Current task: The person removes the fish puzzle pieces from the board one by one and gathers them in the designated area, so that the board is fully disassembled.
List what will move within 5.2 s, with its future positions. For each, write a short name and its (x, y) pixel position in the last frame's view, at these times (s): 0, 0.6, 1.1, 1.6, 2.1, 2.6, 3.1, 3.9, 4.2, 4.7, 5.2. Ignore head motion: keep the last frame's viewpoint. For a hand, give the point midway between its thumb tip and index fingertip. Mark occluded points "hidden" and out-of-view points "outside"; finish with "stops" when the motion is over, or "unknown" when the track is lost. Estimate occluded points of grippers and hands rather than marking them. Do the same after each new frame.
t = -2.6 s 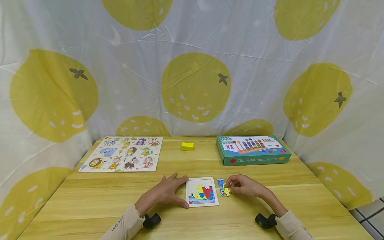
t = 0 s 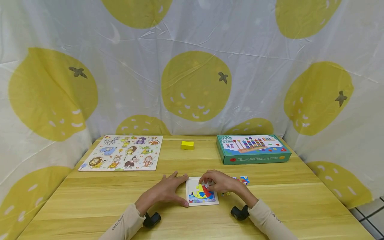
yellow puzzle piece with blue patch: (201, 191) (201, 191) (202, 191) (201, 190) (201, 190) (201, 190) (208, 186) (238, 189) stops
right hand: (200, 187) (200, 187) (200, 187) (198, 186) (197, 186) (197, 185) (206, 182) (235, 185) stops

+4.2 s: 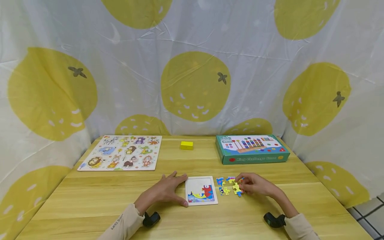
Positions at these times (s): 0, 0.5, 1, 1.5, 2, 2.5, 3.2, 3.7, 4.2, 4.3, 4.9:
right hand: (234, 186) (233, 186) (232, 186) (231, 186) (212, 184) (205, 189) (205, 190) (205, 191) (204, 190) (204, 190) (206, 187)

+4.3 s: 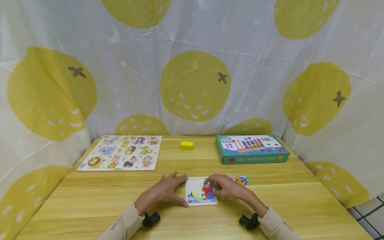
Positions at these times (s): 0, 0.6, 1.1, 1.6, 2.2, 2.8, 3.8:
red fish-face puzzle piece: (208, 189) (209, 186) (219, 182) (231, 182) (244, 183) (247, 186) (246, 189)
right hand: (204, 190) (206, 187) (215, 183) (229, 182) (244, 184) (247, 187) (246, 189)

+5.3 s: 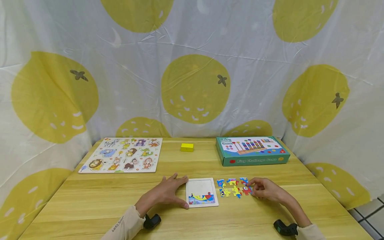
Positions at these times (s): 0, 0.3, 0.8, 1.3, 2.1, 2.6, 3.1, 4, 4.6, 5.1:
right hand: (246, 191) (246, 191) (246, 190) (245, 190) (233, 189) (215, 186) (201, 189) (192, 197) stops

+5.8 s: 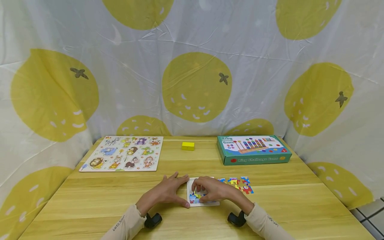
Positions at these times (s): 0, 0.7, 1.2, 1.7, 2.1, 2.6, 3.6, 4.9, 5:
blue corner puzzle piece with pink spot: (193, 199) (193, 199) (193, 199) (193, 199) (193, 199) (194, 198) (205, 195) (227, 200) (227, 201)
right hand: (192, 198) (191, 197) (191, 197) (190, 196) (190, 195) (191, 194) (202, 192) (223, 197) (223, 198)

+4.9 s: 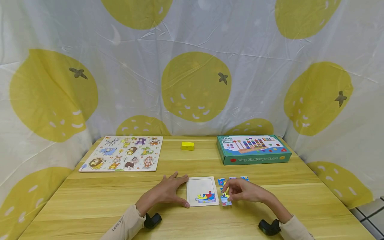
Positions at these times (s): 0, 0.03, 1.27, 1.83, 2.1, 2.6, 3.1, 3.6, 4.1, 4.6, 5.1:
right hand: (222, 197) (222, 197) (226, 201) (226, 201) (226, 201) (219, 194) (206, 194) (203, 198) stops

